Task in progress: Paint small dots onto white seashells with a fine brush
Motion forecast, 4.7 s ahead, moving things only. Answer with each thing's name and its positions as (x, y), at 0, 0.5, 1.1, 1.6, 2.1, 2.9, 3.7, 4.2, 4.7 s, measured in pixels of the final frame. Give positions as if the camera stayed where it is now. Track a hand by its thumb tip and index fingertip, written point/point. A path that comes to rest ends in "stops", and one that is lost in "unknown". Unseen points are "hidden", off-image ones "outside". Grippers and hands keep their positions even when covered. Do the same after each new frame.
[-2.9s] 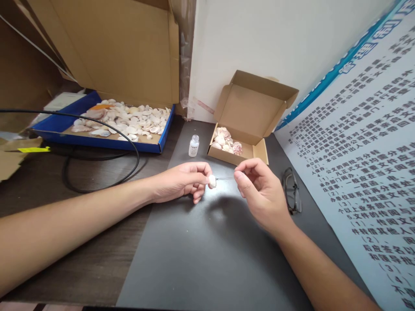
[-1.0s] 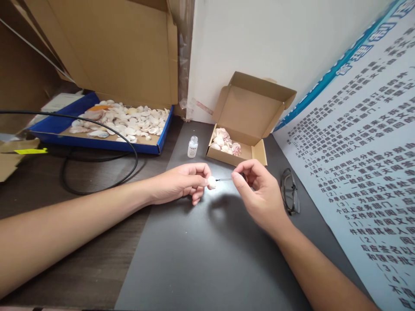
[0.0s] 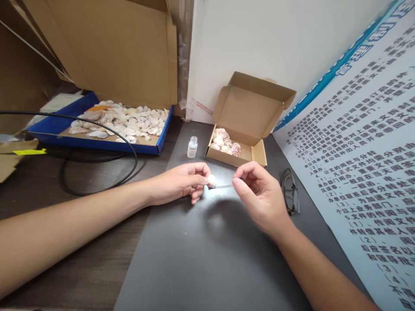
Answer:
right hand: (232, 180)/(235, 183) (231, 179)/(234, 182) (237, 172)/(238, 179) (236, 172)/(237, 179) (233, 175)/(235, 179) (231, 179)/(233, 183) (234, 175)/(236, 180) stops

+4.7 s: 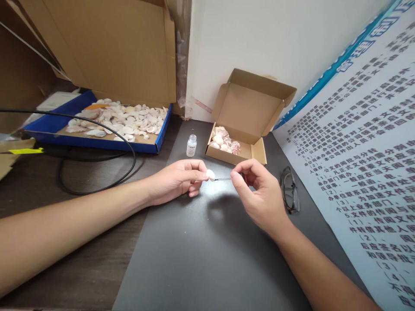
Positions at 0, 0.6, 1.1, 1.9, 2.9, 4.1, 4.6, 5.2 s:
right hand: (232, 174)/(234, 179) (233, 176)/(235, 179) (237, 172)/(239, 177) (232, 173)/(235, 177) (233, 173)/(235, 176) (235, 174)/(241, 169) (232, 174)/(238, 170) (232, 172)/(230, 165)

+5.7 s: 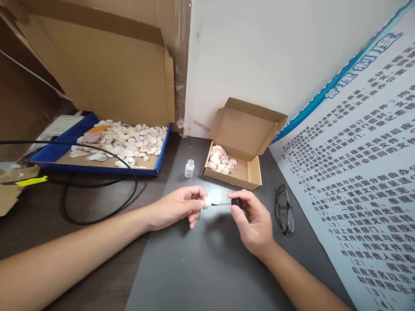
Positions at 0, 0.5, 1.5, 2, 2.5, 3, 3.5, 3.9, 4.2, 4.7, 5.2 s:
fine brush with black cap handle: (228, 204) (226, 202) (224, 201) (226, 199) (227, 195) (226, 197) (225, 199) (229, 193) (231, 193) (229, 196) (229, 200)
right hand: (230, 206)/(226, 199) (230, 203)/(228, 197) (229, 192)/(226, 197) (233, 190)/(230, 193) (237, 189)/(232, 192) (229, 189)/(229, 195) (232, 190)/(230, 193) (234, 189)/(232, 191) (233, 189)/(233, 192) (233, 190)/(231, 194) (232, 190)/(229, 193)

